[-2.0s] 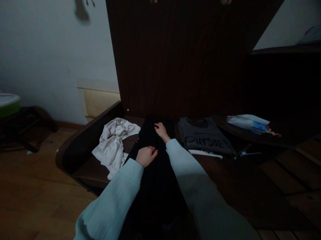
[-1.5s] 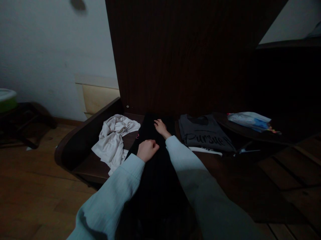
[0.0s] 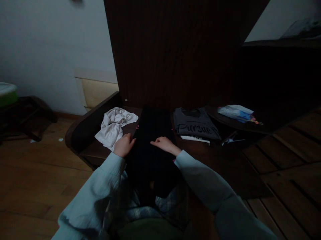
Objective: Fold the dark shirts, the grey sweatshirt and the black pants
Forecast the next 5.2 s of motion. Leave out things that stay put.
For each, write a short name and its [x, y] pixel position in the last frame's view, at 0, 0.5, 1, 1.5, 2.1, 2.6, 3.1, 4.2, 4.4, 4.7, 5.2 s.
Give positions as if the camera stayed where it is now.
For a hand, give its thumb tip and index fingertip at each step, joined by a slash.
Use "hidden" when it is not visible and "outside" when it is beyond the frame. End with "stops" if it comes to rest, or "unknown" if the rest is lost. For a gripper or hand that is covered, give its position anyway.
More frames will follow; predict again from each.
black garment with pink markings: [152, 147] [152, 148] [153, 147] [152, 147] [154, 148] [153, 149] [155, 149] [154, 146] [153, 145] [154, 138] [154, 141]
left hand: [136, 139]/[132, 141] [135, 138]/[132, 146] [137, 144]/[131, 148] [135, 147]/[133, 143] [159, 162]/[153, 164] [156, 162]/[154, 165] [151, 152]/[152, 148] [144, 120]/[143, 121] [144, 119]/[145, 118] [147, 115]/[146, 106] [148, 122]/[142, 118]
right hand: [151, 143]/[155, 147] [152, 145]/[154, 147] [152, 153]/[156, 155] [151, 158]/[155, 154] [157, 139]/[159, 137] [159, 136]/[160, 138] [163, 135]/[160, 134] [167, 122]/[166, 120] [166, 120]/[166, 116] [164, 114]/[166, 107] [162, 120]/[167, 114]

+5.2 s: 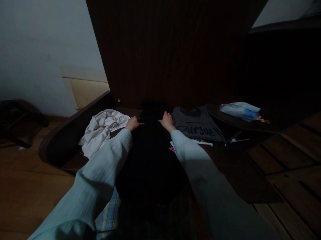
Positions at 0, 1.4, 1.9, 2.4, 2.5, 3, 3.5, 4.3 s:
left hand: [143, 124]/[137, 120] [139, 123]/[138, 125] [143, 124]/[137, 113] [150, 150]/[146, 153] [152, 168]/[149, 166] [140, 187]/[152, 172] [139, 185]/[153, 172] [144, 189]/[158, 174]
right hand: [159, 121]/[164, 114] [166, 122]/[165, 123] [159, 122]/[167, 113] [152, 153]/[158, 155] [153, 169]/[158, 167] [165, 186]/[157, 180] [160, 187]/[152, 183] [156, 145]/[153, 145]

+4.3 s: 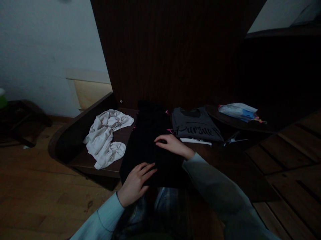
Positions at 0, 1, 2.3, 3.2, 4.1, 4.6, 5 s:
left hand: [145, 185]/[158, 171] [147, 187]/[159, 174] [144, 129]/[146, 124] [149, 131]/[150, 126] [151, 133]/[153, 129] [151, 133]/[154, 129] [146, 149]/[148, 142]
right hand: [157, 144]/[153, 143] [150, 124]/[150, 119] [147, 129]/[148, 123] [152, 127]/[150, 121] [157, 127]/[156, 124] [146, 166]/[145, 153] unknown

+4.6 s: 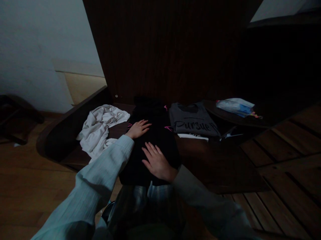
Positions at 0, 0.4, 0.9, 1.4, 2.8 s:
black garment with pink markings: [150, 136] [150, 136] [150, 136] [150, 136] [148, 147]
left hand: [148, 129]/[151, 124] [143, 145]/[145, 138] [137, 165]/[142, 154] [114, 177]/[126, 165] [115, 176]/[106, 185]

